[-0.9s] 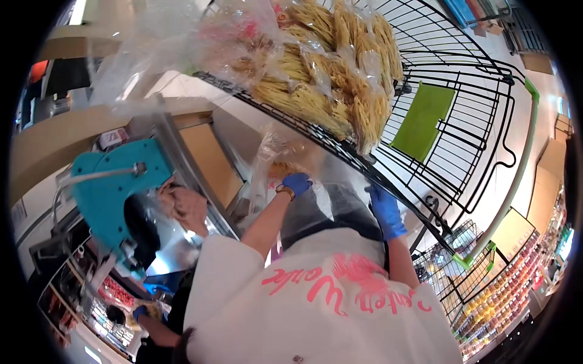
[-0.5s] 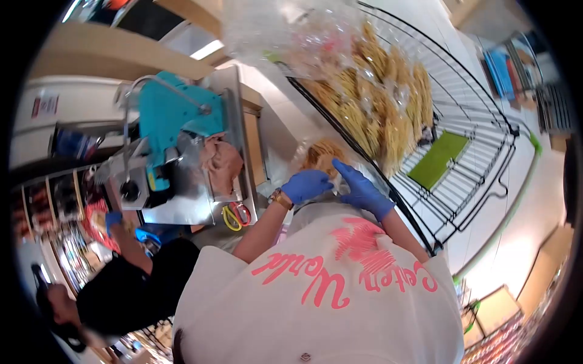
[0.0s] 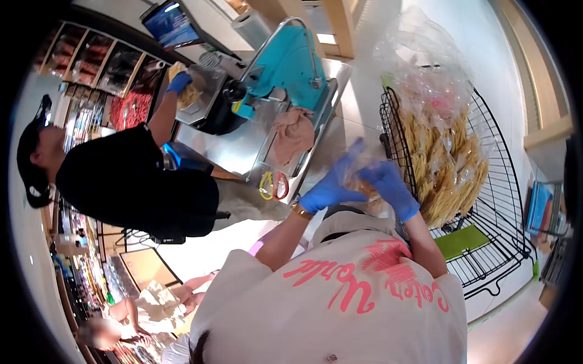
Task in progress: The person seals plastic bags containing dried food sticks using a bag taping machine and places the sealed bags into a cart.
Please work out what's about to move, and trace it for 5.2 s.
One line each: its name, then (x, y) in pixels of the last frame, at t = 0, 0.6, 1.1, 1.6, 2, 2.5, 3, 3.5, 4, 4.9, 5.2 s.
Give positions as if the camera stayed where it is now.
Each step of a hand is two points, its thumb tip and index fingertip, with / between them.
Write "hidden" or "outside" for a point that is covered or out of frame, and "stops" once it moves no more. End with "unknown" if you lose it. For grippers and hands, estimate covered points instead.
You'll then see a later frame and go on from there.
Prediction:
clear bag of dried yellow sticks: (363, 180) (331, 165) (326, 152) (314, 142) (311, 169) (314, 138) (291, 135) (271, 139) (302, 129) (293, 139) (308, 147)
bag sealer's metal lever with black knob: (271, 35) (271, 35) (271, 35) (271, 35) (271, 35) (271, 35) (271, 35) (271, 35) (268, 49) (270, 39) (272, 37)
left hand: (368, 192)/(359, 143) (313, 113)/(320, 124) (311, 97)/(308, 120) (297, 93)/(299, 114) (284, 100)/(287, 117) (248, 96)/(243, 100) (243, 101)/(244, 96) (235, 101)/(241, 97) (240, 98)/(248, 91) (247, 104)/(247, 99) (284, 107)/(288, 110)
right hand: (366, 171)/(363, 171) (340, 186)/(353, 152) (322, 174)/(333, 124) (300, 153)/(309, 113) (286, 148)/(290, 124) (264, 123)/(273, 113) (264, 135)/(259, 108) (274, 123)/(267, 118) (229, 100)/(219, 107) (229, 84)/(222, 100) (308, 113)/(304, 107)

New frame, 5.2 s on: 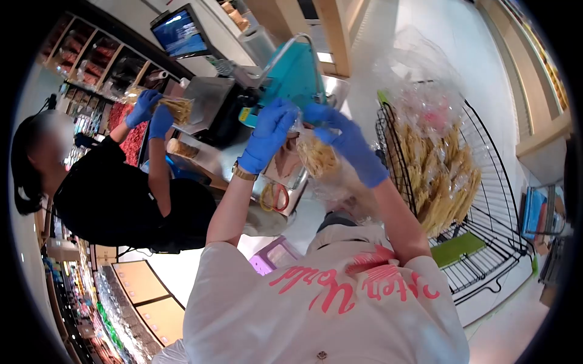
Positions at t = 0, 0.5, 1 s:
clear bag of dried yellow sticks: (315, 153) (502, 215) (494, 229)
left hand: (294, 115)/(296, 118) (345, 139)/(348, 107) (355, 168)/(361, 156)

